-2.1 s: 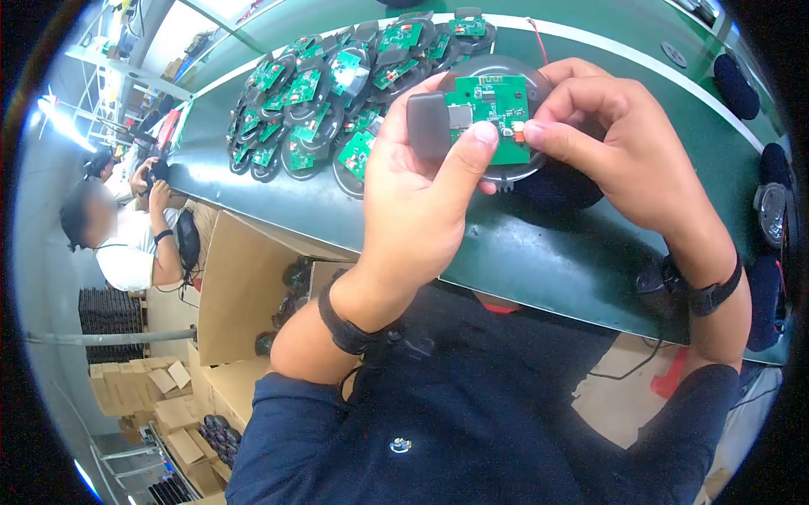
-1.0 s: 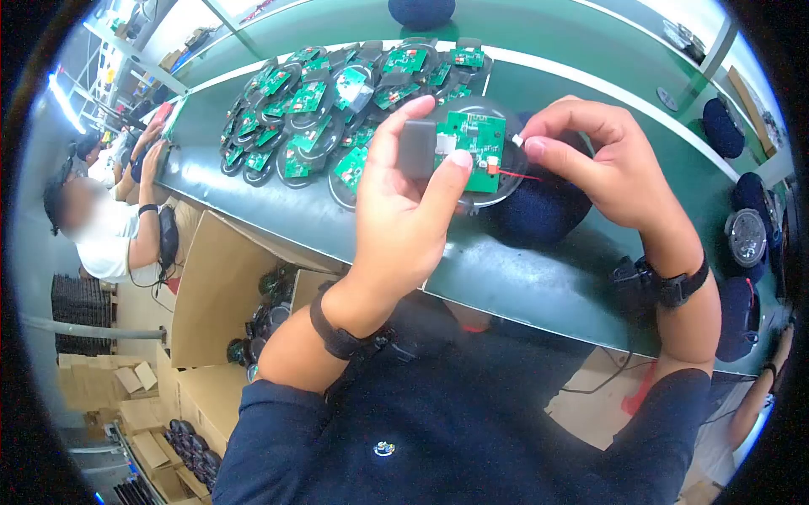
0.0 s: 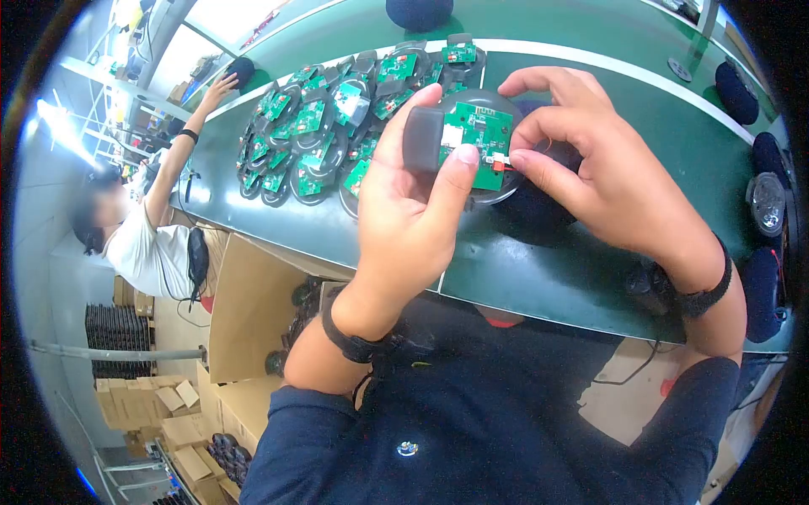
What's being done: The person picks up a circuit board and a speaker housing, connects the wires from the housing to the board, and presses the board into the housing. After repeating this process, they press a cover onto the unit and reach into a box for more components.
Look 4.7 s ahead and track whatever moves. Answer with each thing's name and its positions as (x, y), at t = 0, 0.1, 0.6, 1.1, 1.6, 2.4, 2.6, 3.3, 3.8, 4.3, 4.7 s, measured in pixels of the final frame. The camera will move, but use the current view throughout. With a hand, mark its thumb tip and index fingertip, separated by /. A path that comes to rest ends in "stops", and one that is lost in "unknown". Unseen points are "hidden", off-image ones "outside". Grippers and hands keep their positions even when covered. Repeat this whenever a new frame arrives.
green circuit board on black oval plate: (475, 146) (475, 143) (454, 141) (445, 147) (457, 143) (560, 129) (562, 134) (570, 167) (576, 191) (615, 60) (660, 24)
navy fabric speaker housing: (537, 206) (537, 206) (537, 206) (537, 206) (537, 206) (537, 206) (537, 206) (552, 220) (562, 199) (608, 115) (649, 50)
left hand: (473, 156)/(437, 93) (473, 157)/(435, 93) (458, 152)/(424, 99) (456, 155)/(423, 98) (463, 146)/(438, 100) (492, 159)/(521, 133) (482, 162)/(521, 139) (534, 152)/(532, 122) (552, 144)/(547, 126) (573, 48)/(562, 29) (565, 26)/(565, 24)
right hand: (528, 159)/(533, 150) (526, 155)/(531, 146) (514, 152)/(518, 147) (510, 160)/(521, 148) (527, 140)/(530, 130) (574, 162)/(530, 89) (551, 196)/(531, 101) (546, 198)/(548, 93) (547, 205)/(557, 75) (594, 86)/(626, 51) (653, 35)/(671, 32)

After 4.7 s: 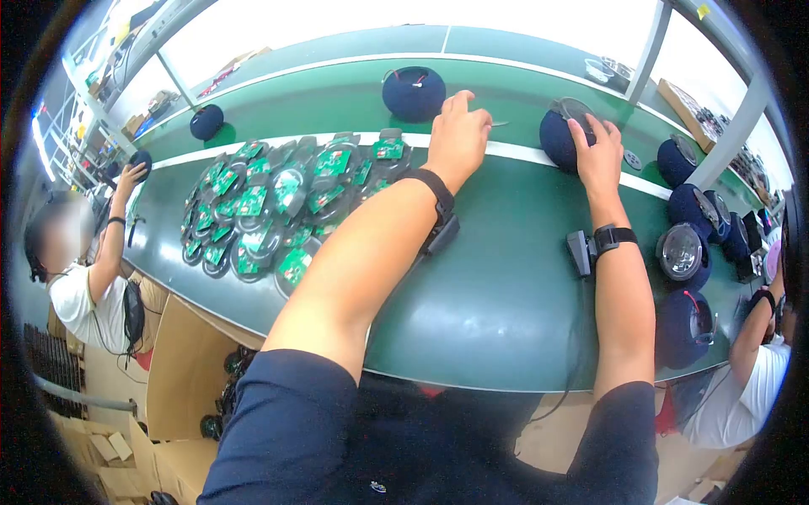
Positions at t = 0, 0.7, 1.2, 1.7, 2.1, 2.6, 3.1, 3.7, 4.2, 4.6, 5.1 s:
navy fabric speaker housing: (564, 139) (578, 129) (588, 134) stops
navy fabric speaker housing: (413, 93) (413, 93) (475, 164) (422, 334) stops
green circuit board on black oval plate: (296, 265) (296, 265) (296, 265) (296, 265) (296, 265) (304, 280) (287, 284) (332, 278) (378, 300) (387, 296) (403, 295)
left hand: (486, 126)/(487, 123) (469, 105)/(459, 77) (452, 199)/(459, 151) (358, 324)/(350, 307) (353, 318)/(349, 315) (315, 287)/(288, 260) (291, 280)/(270, 250) (317, 284)/(302, 238) (365, 309)/(321, 250) (378, 310)/(333, 254) (399, 315)/(359, 252)
right hand: (570, 124)/(590, 117) (582, 134)/(610, 124) (561, 122)/(560, 127) (457, 265)/(452, 247) (443, 302)/(461, 291) (453, 298)/(464, 292) (425, 289)/(431, 293) (413, 317)/(411, 310) (424, 319)/(429, 310) (428, 326)/(434, 313) (442, 322)/(440, 310)

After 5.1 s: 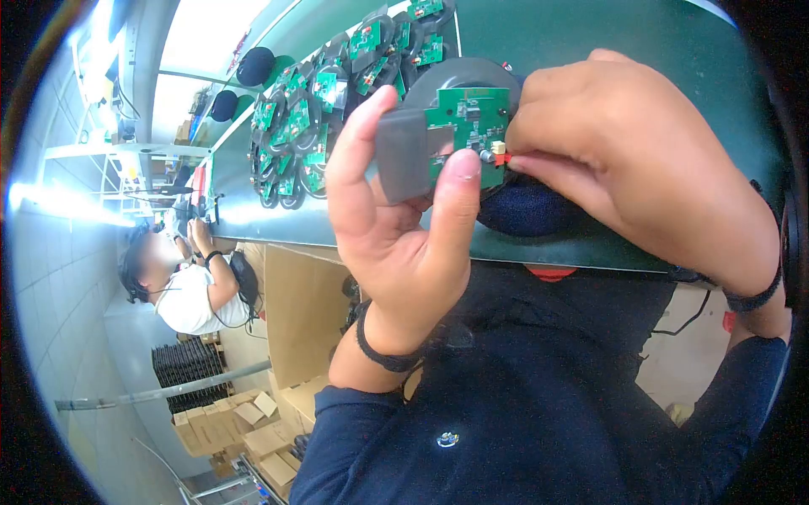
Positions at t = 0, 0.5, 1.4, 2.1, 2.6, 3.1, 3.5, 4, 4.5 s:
green circuit board on black oval plate: (465, 134) (450, 127) (448, 120) (441, 125) (416, 165) (406, 151) (412, 147) (420, 145) (433, 140)
left hand: (472, 169)/(375, 93) (449, 145)/(370, 82) (446, 141)/(368, 79) (443, 146)/(357, 97) (415, 190)/(329, 158) (408, 163)/(336, 126) (413, 162)/(335, 124) (424, 165)/(337, 126) (430, 161)/(350, 118)
right hand: (543, 169)/(536, 150) (524, 157)/(533, 138) (517, 142)/(526, 127) (524, 104)/(547, 101) (493, 43)/(460, 59) (483, 95)/(464, 99) (499, 137)/(490, 128) (501, 138)/(499, 129) (498, 142)/(502, 137)

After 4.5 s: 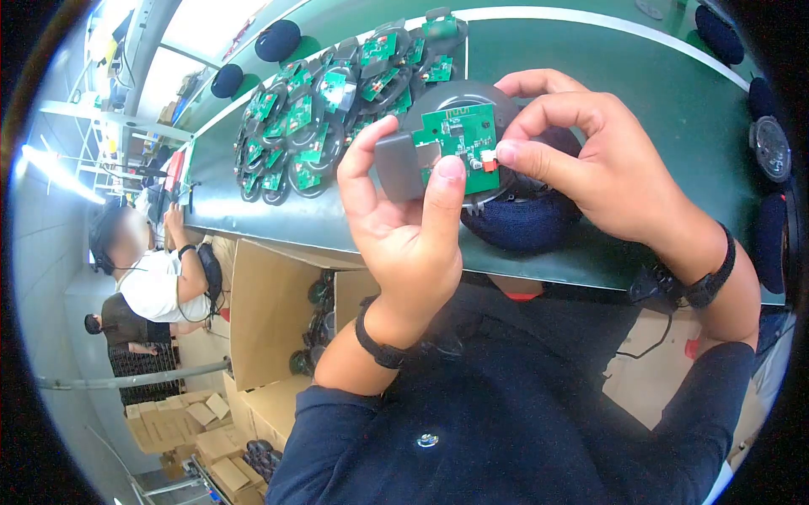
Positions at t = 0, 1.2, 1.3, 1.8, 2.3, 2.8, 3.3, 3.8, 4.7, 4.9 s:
navy fabric speaker housing: (521, 212) (521, 212) (521, 212) (521, 212) (521, 212) (542, 198) (548, 188) (545, 108) (606, 13) outside
green circuit board on black oval plate: (459, 150) (459, 133) (463, 131) (490, 92) (500, 110) (512, 176) (518, 165) (529, 49) outside outside
left hand: (454, 168)/(383, 117) (433, 114)/(410, 81) (436, 113)/(418, 79) (482, 122)/(481, 68) (436, 128)/(441, 85) (486, 152)/(469, 127) (500, 131)/(487, 120) (491, 66)/(481, 45) outside outside/(511, 4)
right hand: (512, 160)/(513, 157) (516, 98)/(496, 83) (517, 99)/(497, 83) (545, 83)/(503, 89) (540, 137)/(494, 62) (520, 242)/(465, 93) (518, 217)/(486, 70) (537, 95)/(546, 29) outside outside

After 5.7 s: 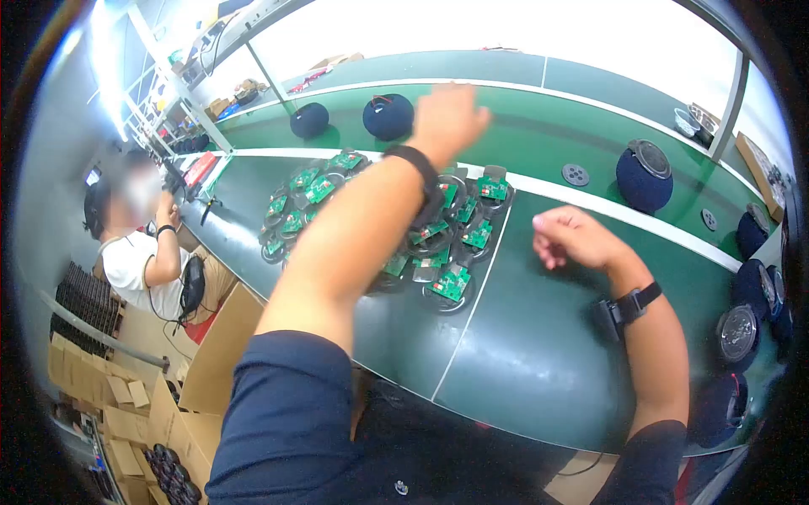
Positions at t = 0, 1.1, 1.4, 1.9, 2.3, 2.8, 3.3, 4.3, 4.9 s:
navy fabric speaker housing: (388, 116) (420, 107) (486, 181) (542, 352) (529, 360) (549, 377) stops
green circuit board on black oval plate: (349, 221) (349, 221) (349, 221) (349, 221) (344, 222) (344, 232) (468, 306) (516, 344) (513, 337)
left hand: (481, 115)/(465, 104) (406, 122)/(398, 99) (454, 217)/(446, 174) (474, 359)/(482, 318) (353, 237)/(326, 218) (351, 242)/(317, 216) (448, 313)/(426, 276) (507, 366)/(485, 327) (506, 357)/(481, 320)
right hand: (538, 221)/(543, 247) (533, 230)/(521, 229) (547, 192)/(544, 169) (569, 341)/(590, 316) (567, 338)/(580, 330) (552, 352)/(549, 344) (551, 359)/(552, 353) (556, 358)/(561, 349) (549, 355)/(557, 345)

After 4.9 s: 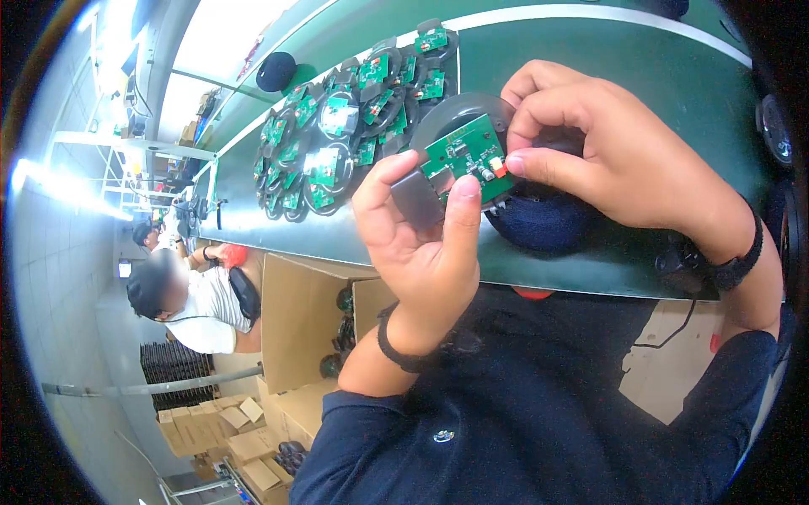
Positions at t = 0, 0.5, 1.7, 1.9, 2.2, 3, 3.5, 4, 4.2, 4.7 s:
green circuit board on black oval plate: (466, 160) (453, 155) (464, 211) (463, 218) (445, 214) (434, 201) (431, 206) (425, 213) (429, 209) (437, 208)
left hand: (468, 188)/(402, 153) (467, 177)/(401, 141) (482, 226)/(421, 180) (478, 225)/(421, 181) (468, 216)/(417, 178) (457, 200)/(412, 168) (455, 203)/(411, 171) (460, 208)/(407, 170) (461, 204)/(404, 168) (468, 205)/(404, 167)
right hand: (531, 168)/(538, 153) (524, 166)/(537, 154) (512, 110)/(513, 117) (499, 109)/(490, 101) (508, 85)/(490, 84) (523, 70)/(476, 63) (525, 86)/(473, 62) (525, 140)/(496, 130) (528, 137)/(519, 135) (520, 173)/(530, 166)

